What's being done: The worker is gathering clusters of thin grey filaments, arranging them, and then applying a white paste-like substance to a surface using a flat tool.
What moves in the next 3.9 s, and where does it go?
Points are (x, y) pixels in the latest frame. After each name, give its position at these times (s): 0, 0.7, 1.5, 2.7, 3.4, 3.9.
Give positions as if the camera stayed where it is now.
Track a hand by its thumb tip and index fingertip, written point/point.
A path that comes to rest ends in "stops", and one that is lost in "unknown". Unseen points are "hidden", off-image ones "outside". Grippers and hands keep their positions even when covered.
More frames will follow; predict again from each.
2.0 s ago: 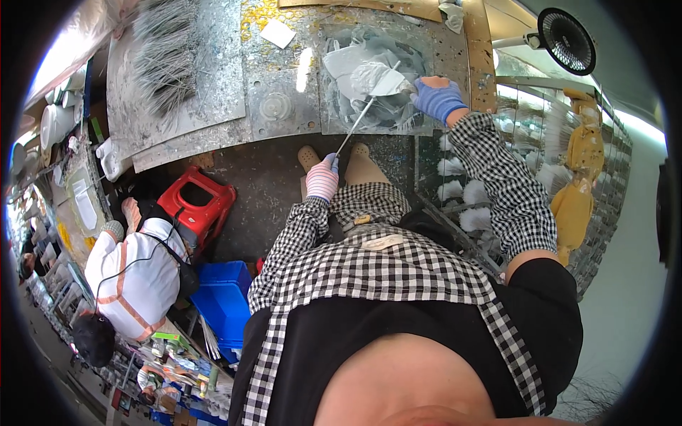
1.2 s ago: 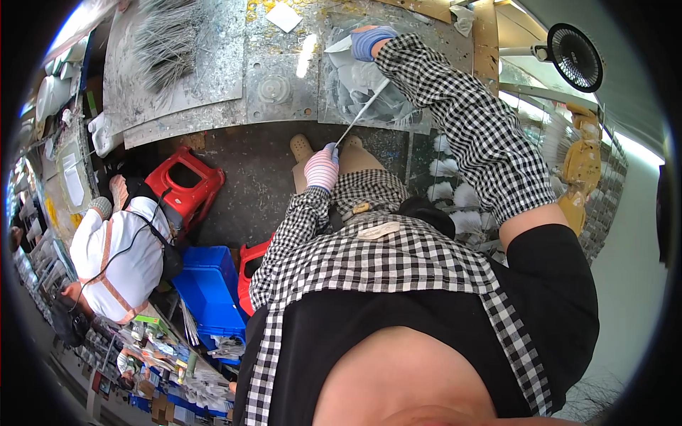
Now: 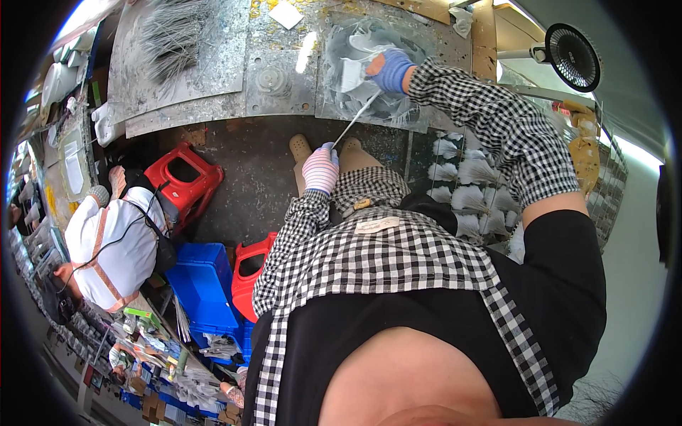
metal putty knife: (359, 72) (354, 84) (412, 82) (423, 118) (382, 91) (394, 86)
long thin paste-coated rod: (359, 114) (361, 121) (346, 106) (351, 90) (353, 88) (358, 91)
left hand: (334, 149)/(331, 142) (341, 154)/(337, 148) (310, 155)/(306, 150) (309, 132)/(306, 127) (308, 134)/(306, 129) (314, 137)/(310, 132)
right hand: (380, 73)/(381, 72) (383, 81)/(383, 79) (423, 90)/(426, 98) (436, 133)/(440, 125) (388, 108)/(391, 110) (402, 101)/(407, 102)

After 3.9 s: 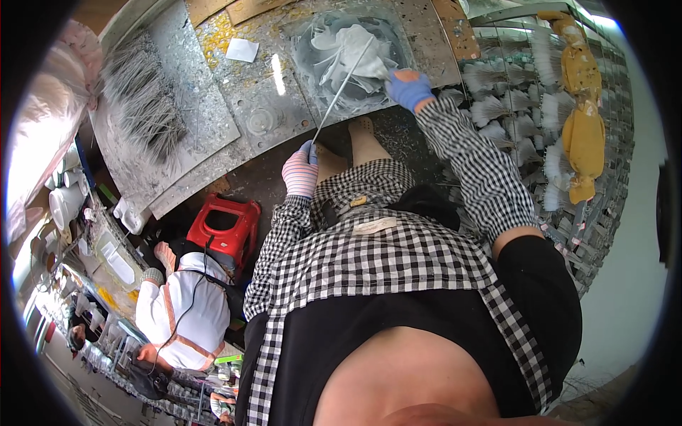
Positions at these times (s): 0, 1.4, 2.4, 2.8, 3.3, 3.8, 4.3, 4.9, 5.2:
metal putty knife: (378, 70) (319, 38) (348, 71) (357, 76) (349, 75) (337, 70) (355, 60) (364, 69) (382, 42)
long thin paste-coated rod: (342, 88) (308, 115) (311, 114) (319, 108) (320, 98) (318, 87) (317, 92) (319, 91) (315, 102)
left hand: (315, 147)/(311, 142) (327, 186)/(325, 182) (321, 185)/(320, 181) (325, 178)/(321, 174) (325, 167)/(321, 163) (322, 152)/(319, 150) (324, 155)/(321, 153) (325, 157)/(322, 154) (327, 167)/(322, 162)
right hand: (391, 83)/(397, 82) (333, 11)/(333, 7) (372, 60)/(369, 56) (381, 72)/(381, 68) (372, 78)/(375, 75) (354, 70)/(355, 66) (373, 59)/(375, 55) (386, 66)/(386, 61) (403, 38)/(398, 30)

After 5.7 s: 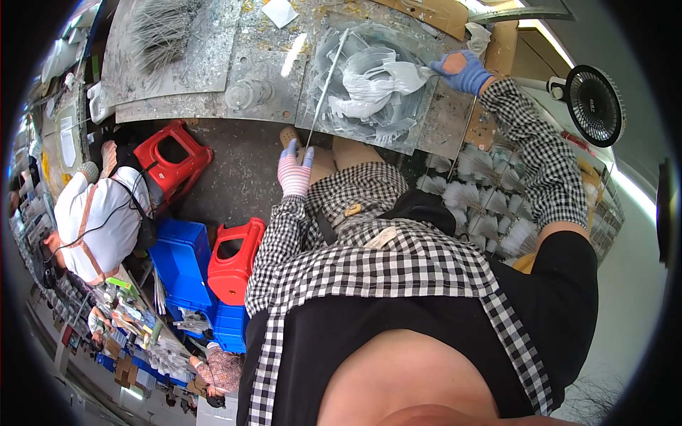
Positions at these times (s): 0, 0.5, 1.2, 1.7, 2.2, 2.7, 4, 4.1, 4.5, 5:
metal putty knife: (419, 75) (400, 110) (401, 103) (409, 102) (403, 82) (393, 94) (443, 133) (419, 116) stops
clear plastic squeeze bottle: (246, 94) (253, 92) (316, 99) (338, 78) (336, 77) (339, 77) (270, 66) stops
left hand: (308, 150)/(293, 140) (260, 91)/(250, 81) (318, 123)/(305, 91) (324, 91)/(319, 75) (320, 84)/(318, 74) (327, 97)/(320, 72) (284, 113)/(269, 89) (273, 132)/(265, 115) (309, 186)/(311, 179) (328, 188)/(326, 183)
right hand: (439, 71)/(432, 64) (424, 117)/(419, 106) (400, 122)/(407, 116) (412, 113)/(412, 113) (406, 95)/(408, 97) (400, 112)/(405, 104) (432, 145)/(448, 140) (411, 159)/(419, 155) (359, 177)/(362, 176) (357, 185)/(361, 185)

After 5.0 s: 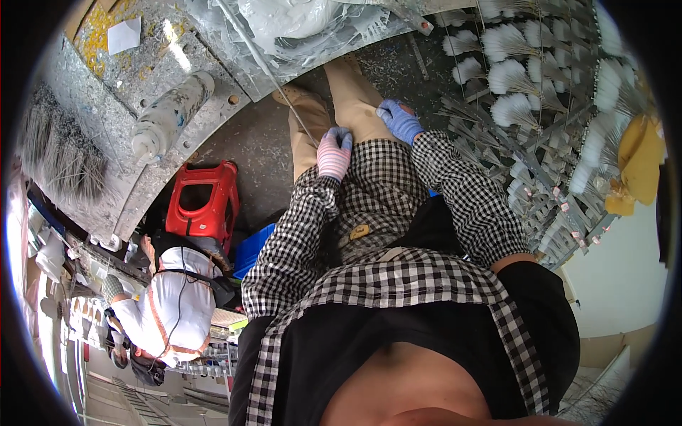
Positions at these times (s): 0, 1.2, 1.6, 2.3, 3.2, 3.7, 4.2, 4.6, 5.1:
clear plastic squeeze bottle: (173, 113) (173, 113) (173, 113) (173, 113) (325, 128) (392, 144) (389, 132) (387, 132) (299, 147)
left hand: (349, 135)/(345, 131) (384, 109)/(383, 115) (380, 115)/(388, 118) (375, 131)/(379, 128) (364, 141)/(365, 134) (354, 146)/(351, 132) (350, 146)/(342, 132) (347, 143)/(339, 131) (349, 136)/(343, 129)
right hand: (380, 111)/(385, 107) (392, 104)/(390, 101) (379, 116)/(387, 116) (377, 102)/(386, 100) (228, 99)/(208, 56) (413, 146)/(401, 118) (414, 134)/(401, 107) (414, 129)/(398, 103) (333, 138)/(328, 86)

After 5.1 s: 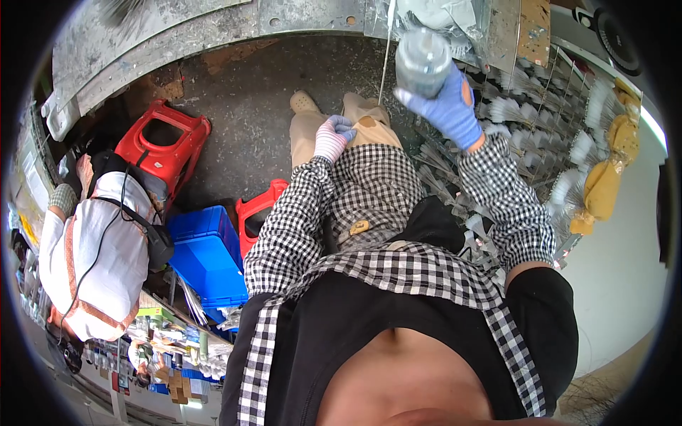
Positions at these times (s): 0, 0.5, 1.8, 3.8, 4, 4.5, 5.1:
metal putty knife: (469, 26) (469, 26) (469, 26) (437, 4) (448, 23) (435, 15) (449, 4)
clear plastic squeeze bottle: (422, 64) outside outside stops
left hand: (353, 132)/(349, 123) (354, 137)/(350, 129) (283, 123)/(277, 113) (320, 113)/(313, 103) (319, 114)/(312, 105) (321, 118)/(315, 109) (323, 123)/(317, 114)
right hand: (398, 97)/(414, 55) outside (465, 73)/(475, 61) (437, 24)/(438, 18) (447, 33)/(448, 22) (446, 27)/(447, 20) (464, 27)/(461, 15)

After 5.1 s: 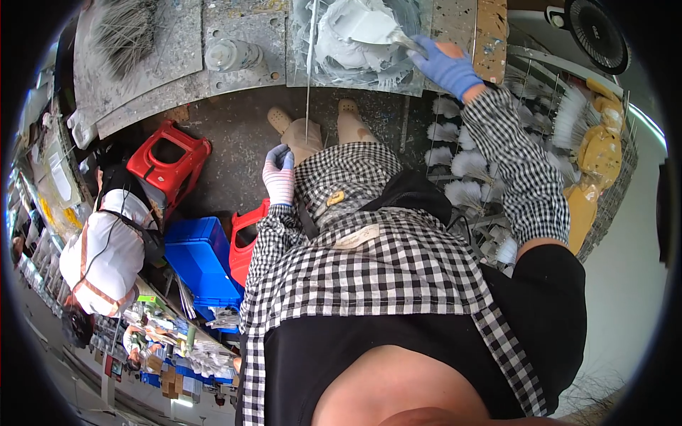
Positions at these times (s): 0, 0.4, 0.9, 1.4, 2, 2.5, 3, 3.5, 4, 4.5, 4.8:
metal putty knife: (390, 35) (386, 36) (375, 46) (379, 47) (397, 41) (393, 31) outside (386, 34) (373, 44) (382, 45) (393, 50)
long thin paste-coated rod: (310, 59) (310, 59) (310, 59) (310, 59) (312, 54) (310, 39) (305, 30) (315, 38) (329, 37) (350, 36) (354, 36)
left hand: (292, 154)/(287, 146) (290, 155)/(285, 146) (290, 149)/(285, 141) (291, 152)/(287, 142) (308, 131)/(297, 119) (311, 126)/(315, 119) (309, 121)/(315, 116) (310, 129)/(316, 126) (310, 116)/(312, 115) (312, 108)/(312, 106) (310, 106)/(309, 103)
right hand: (414, 55)/(415, 41) (403, 59)/(412, 46) (390, 72)/(397, 60) (390, 68)/(399, 57) (419, 63)/(423, 44) (423, 36)/(420, 22) outside (415, 49)/(414, 35) (383, 68)/(391, 56) (386, 62)/(397, 56) (409, 68)/(418, 64)

